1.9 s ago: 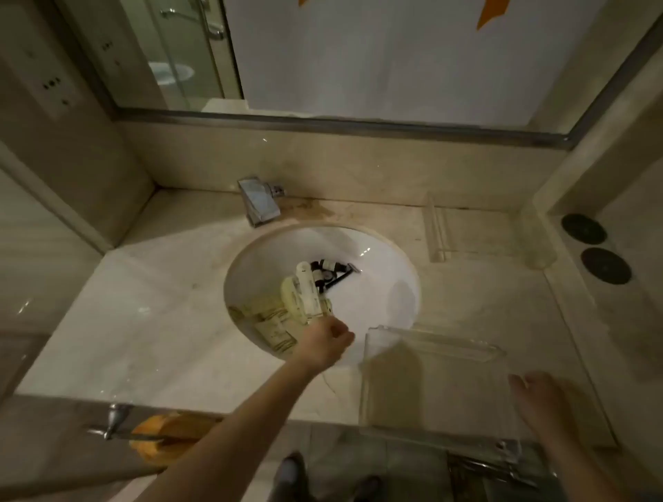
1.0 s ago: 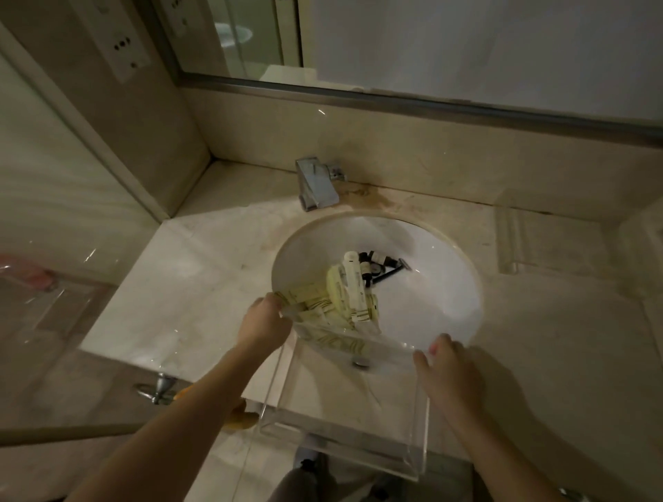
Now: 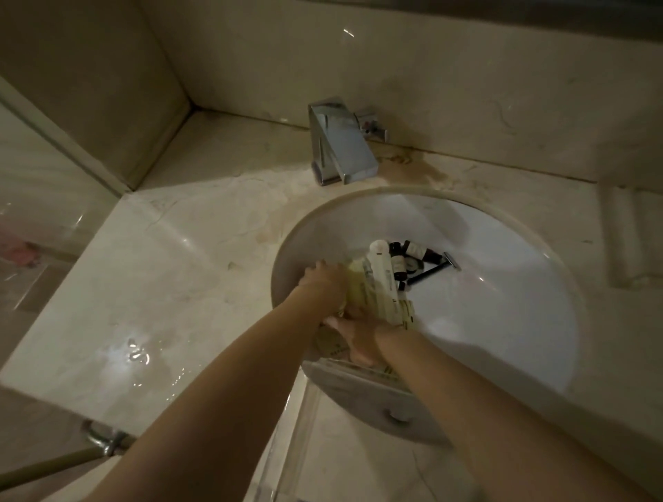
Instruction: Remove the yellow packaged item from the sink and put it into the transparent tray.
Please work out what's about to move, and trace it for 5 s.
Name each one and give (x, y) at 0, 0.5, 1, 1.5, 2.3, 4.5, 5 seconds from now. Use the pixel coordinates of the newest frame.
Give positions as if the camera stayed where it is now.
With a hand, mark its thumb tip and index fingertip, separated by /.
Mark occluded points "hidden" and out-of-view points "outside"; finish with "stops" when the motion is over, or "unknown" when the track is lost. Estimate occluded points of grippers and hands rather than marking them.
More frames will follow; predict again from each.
square yellow striped packet: (333, 302) (337, 297) (365, 245) (364, 292) outside (325, 491) (325, 491)
square yellow striped packet: (334, 347) (336, 342) (421, 306) (509, 367) outside (308, 454) (308, 454)
square yellow striped packet: hidden hidden (343, 327) (343, 327) (343, 327) hidden (349, 308)
square yellow striped packet: hidden hidden hidden hidden hidden (404, 359) (394, 320)
left hand: (338, 288)/(332, 270) (323, 284)/(321, 283) (332, 217)/(329, 215) (339, 346)/(360, 306) (336, 476)/(359, 434) (336, 339)/(330, 339) (350, 328)/(364, 322)
right hand: (349, 348)/(321, 319) (354, 343)/(347, 326) (404, 292)/(415, 282) (508, 326)/(488, 309) (365, 482)/(363, 469) (416, 359)/(420, 350) (399, 329)/(401, 337)

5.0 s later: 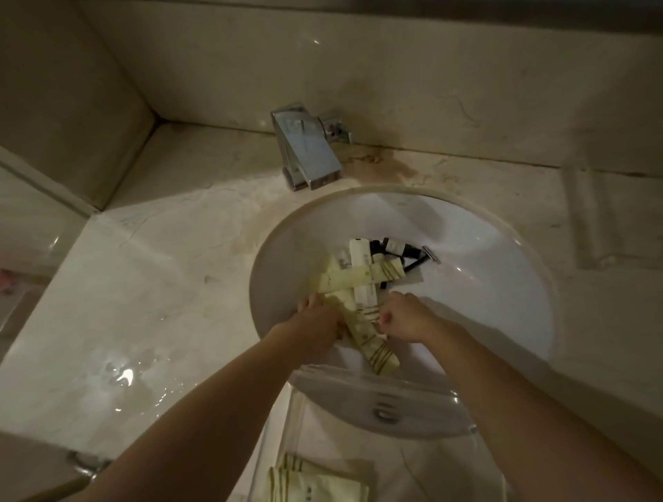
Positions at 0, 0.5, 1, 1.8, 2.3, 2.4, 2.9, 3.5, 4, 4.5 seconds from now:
square yellow striped packet: (334, 311) (348, 299) (341, 301) (341, 392) (341, 446) (343, 430) (375, 451) (369, 491) (356, 495) (367, 498)
square yellow striped packet: (377, 319) (405, 304) (423, 304) (460, 450) (433, 396) (420, 368) (424, 376) (404, 488) (391, 499) outside
left hand: (334, 331)/(349, 323) (331, 313)/(339, 300) (333, 302)/(340, 295) (329, 380)/(370, 376) (381, 412)/(373, 425) (373, 385)/(370, 393) (424, 470)/(396, 366) outside/(358, 457) outside/(363, 462) (333, 309)/(319, 286)
right hand: (382, 327)/(385, 335) (394, 328)/(397, 297) (420, 317)/(411, 300) (488, 483)/outside (452, 383)/(423, 389) (451, 383)/(428, 385) (418, 423)/(418, 407) outside/(420, 469) outside/(388, 460) (413, 365)/(415, 354)

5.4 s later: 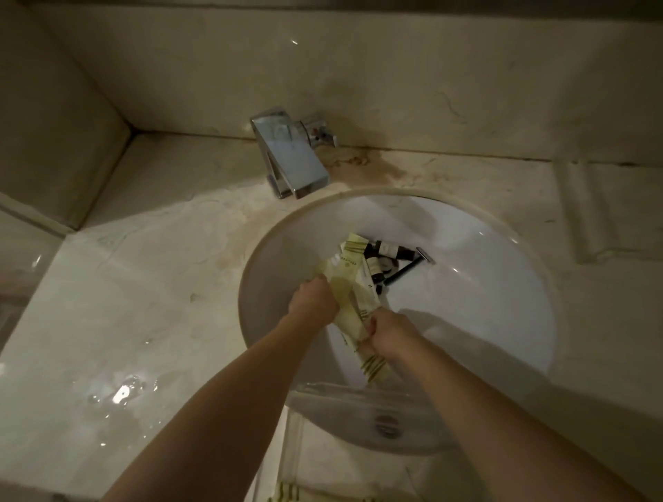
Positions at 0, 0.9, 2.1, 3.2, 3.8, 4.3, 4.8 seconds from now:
long yellow striped packet: (342, 269) (316, 271) (348, 401) (365, 484) (361, 490) (360, 500) (360, 500)
long yellow striped packet: (357, 333) (406, 290) (470, 420) (427, 434) (392, 424) (382, 438) (372, 443)
left hand: (332, 304)/(323, 291) (344, 315)/(342, 285) (329, 422)/(331, 389) (314, 484)/(323, 456) (328, 494)/(335, 451) (330, 472)/(347, 416) (327, 452)/(338, 420)
right hand: (364, 342)/(370, 330) (389, 308)/(385, 281) (454, 414)/(453, 405) (438, 442)/(428, 458) (394, 452)/(389, 467) (408, 465)/(411, 457) (395, 455)/(397, 424)

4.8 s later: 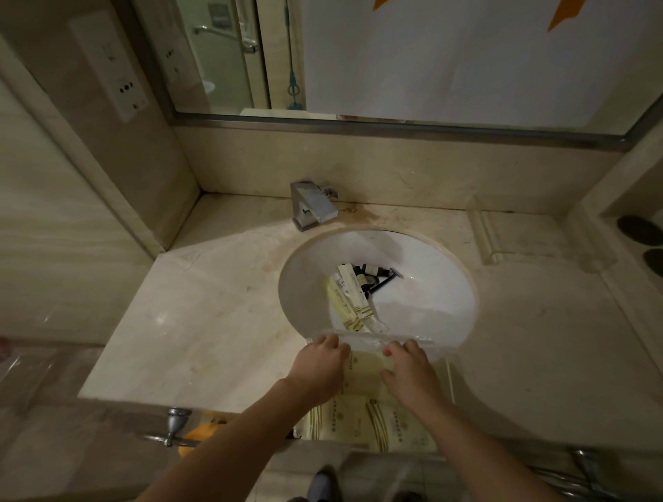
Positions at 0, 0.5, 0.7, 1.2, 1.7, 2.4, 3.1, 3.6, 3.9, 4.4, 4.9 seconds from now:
long yellow striped packet: (342, 304) (342, 304) (342, 304) (341, 297) (340, 287) (354, 274) (369, 367) stops
long white striped packet: (354, 291) (354, 291) (354, 291) (351, 280) (360, 275) (408, 274) (442, 344) (414, 359) (382, 367) (368, 388) (364, 387)
left hand: (342, 362)/(347, 349) (337, 305)/(338, 298) (341, 310)/(345, 297) (347, 302)/(348, 299) (334, 283)/(334, 275) (349, 265)/(355, 266) (352, 353)/(365, 349) (366, 339)/(368, 335) (344, 357)/(362, 356) (336, 373)/(336, 363) (344, 312)/(340, 313)
right hand: (382, 366)/(382, 350) (381, 314)/(379, 308) (373, 313)/(367, 304) (353, 302)/(353, 290) (362, 288)/(362, 281) (390, 293)/(393, 270) (447, 333)/(442, 327) (409, 358)/(408, 349) (405, 355)/(410, 351) (395, 388)/(406, 382) (401, 331)/(403, 331)

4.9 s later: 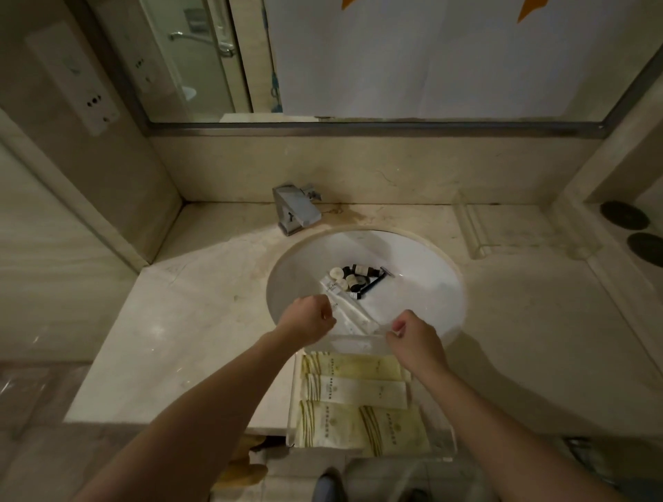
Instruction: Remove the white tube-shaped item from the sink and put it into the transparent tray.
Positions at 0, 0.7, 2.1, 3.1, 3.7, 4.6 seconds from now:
white tube-shaped wrapped item: (341, 316) (341, 316) (347, 287) (377, 270) (366, 297) (352, 381)
white tube-shaped wrapped item: (352, 306) (353, 299) (361, 251) (408, 243) (403, 285) (385, 356)
left hand: (333, 317)/(328, 317) (337, 312)/(340, 305) (357, 262)/(354, 263) (373, 240)/(380, 237) (336, 255)/(334, 257) (313, 366)/(315, 364)
right hand: (390, 332)/(392, 331) (360, 312)/(357, 313) (364, 272)/(365, 265) (391, 254)/(389, 251) (382, 299)/(383, 285) (380, 378)/(376, 354)

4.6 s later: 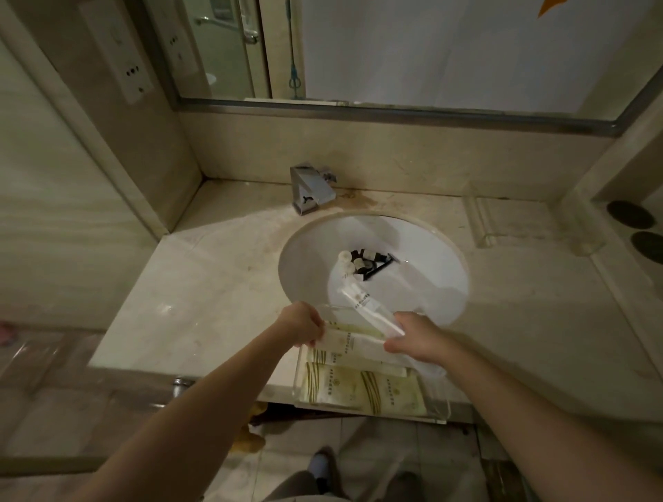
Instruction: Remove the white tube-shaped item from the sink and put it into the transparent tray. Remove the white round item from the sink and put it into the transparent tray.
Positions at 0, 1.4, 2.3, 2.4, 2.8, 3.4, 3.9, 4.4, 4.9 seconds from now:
white tube-shaped wrapped item: (388, 326) (428, 284) (392, 307) (394, 304) (381, 308) (375, 339) (368, 342) (368, 342) hidden
left hand: (321, 332)/(322, 330) (348, 329)/(360, 325) (370, 315)/(368, 316) (378, 322)/(375, 318) (344, 308)/(350, 309) (338, 327)/(336, 312) (342, 299)/(333, 298) (345, 272)/(341, 274) (354, 275)/(352, 268)
right hand: (383, 346)/(380, 325) (425, 282)/(429, 308) (391, 305)/(390, 307) (389, 304)/(389, 304) (413, 292)/(424, 289) (406, 330)/(421, 328) (406, 305)/(416, 308) (383, 282)/(383, 277) (373, 272)/(370, 261)

